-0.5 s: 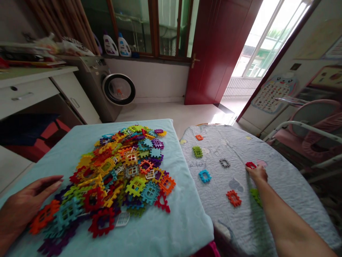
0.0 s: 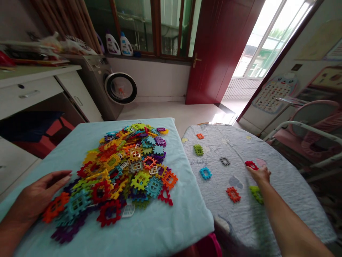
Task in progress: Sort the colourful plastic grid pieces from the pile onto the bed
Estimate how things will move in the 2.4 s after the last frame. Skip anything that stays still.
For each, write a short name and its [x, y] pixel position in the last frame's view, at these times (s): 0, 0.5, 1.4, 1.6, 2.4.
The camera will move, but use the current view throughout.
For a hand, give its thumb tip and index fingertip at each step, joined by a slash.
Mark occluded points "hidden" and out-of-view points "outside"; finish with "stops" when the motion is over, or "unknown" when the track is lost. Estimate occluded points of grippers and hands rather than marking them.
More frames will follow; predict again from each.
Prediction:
right hand: [247, 165]/[261, 165] [253, 194]/[254, 188] [254, 192]/[260, 183] [250, 184]/[260, 174] [105, 195]/[99, 183]

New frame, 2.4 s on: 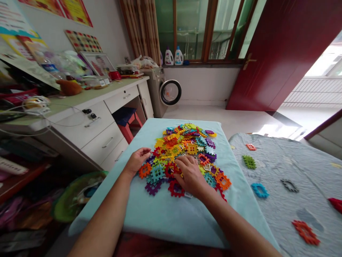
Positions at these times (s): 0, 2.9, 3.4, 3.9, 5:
red round-hole frame piece: [171, 170] [341, 204] outside stops
right hand: [175, 173]/[172, 163] [335, 205]/outside unknown

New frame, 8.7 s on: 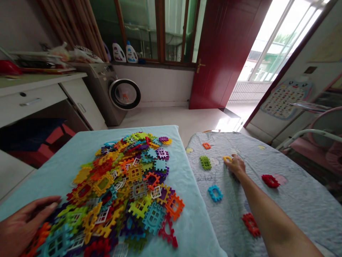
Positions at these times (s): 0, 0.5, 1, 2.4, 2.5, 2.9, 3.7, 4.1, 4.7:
right hand: [226, 160]/[231, 155] [234, 158]/[239, 157] [234, 175]/[239, 168] [159, 174]/[160, 169] [157, 175]/[158, 171] [157, 179]/[157, 176] [158, 178]/[159, 171] [151, 187]/[152, 183] [125, 183]/[121, 185]

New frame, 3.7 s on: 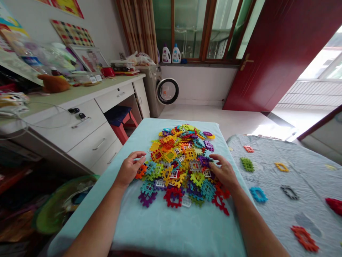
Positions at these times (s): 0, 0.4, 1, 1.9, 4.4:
second yellow frame piece: hidden hidden [190, 156] [196, 147] [278, 165]
left hand: [146, 157]/[146, 155] [147, 159]/[146, 157] [141, 155]/[142, 157] [144, 158]/[144, 158] [140, 158]/[140, 160]
right hand: [210, 162]/[208, 157] [205, 166]/[204, 164] [190, 157]/[186, 158] [197, 148]/[197, 141] [273, 162]/[275, 158]

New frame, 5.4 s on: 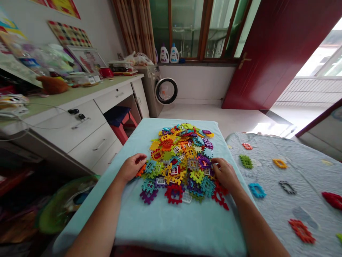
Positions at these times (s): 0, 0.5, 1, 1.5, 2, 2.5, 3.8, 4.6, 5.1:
lime green window grid piece: [197, 176] [197, 176] [197, 176] [197, 176] [192, 171] [192, 160] [192, 165] [198, 164] [218, 163]
grey window grid piece: [193, 164] [193, 164] [193, 164] [193, 164] [183, 160] [173, 162] stops
left hand: [149, 160]/[147, 158] [150, 161]/[150, 158] [155, 170]/[152, 161] [151, 160]/[148, 156] stops
right hand: [214, 164]/[210, 162] [214, 164]/[211, 163] [212, 166]/[211, 164] [192, 185]/[194, 162] [188, 170]/[185, 163] [190, 156]/[187, 155] [197, 166]/[194, 156] [203, 163]/[203, 159] [225, 160]/[222, 156]

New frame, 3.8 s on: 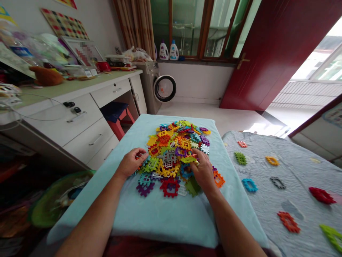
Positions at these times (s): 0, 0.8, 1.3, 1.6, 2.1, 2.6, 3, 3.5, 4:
lime green window grid piece: [189, 159] [194, 158] [213, 158] [213, 158] [213, 159] [211, 159] [209, 162] [209, 158] [213, 159]
right hand: [193, 161]/[191, 151] [199, 157]/[199, 154] [220, 156]/[218, 152] [220, 158]/[215, 154] [214, 157]/[210, 154] [211, 159]/[208, 156] [208, 160]/[204, 159] [210, 158]/[206, 158] [193, 168]/[190, 162]

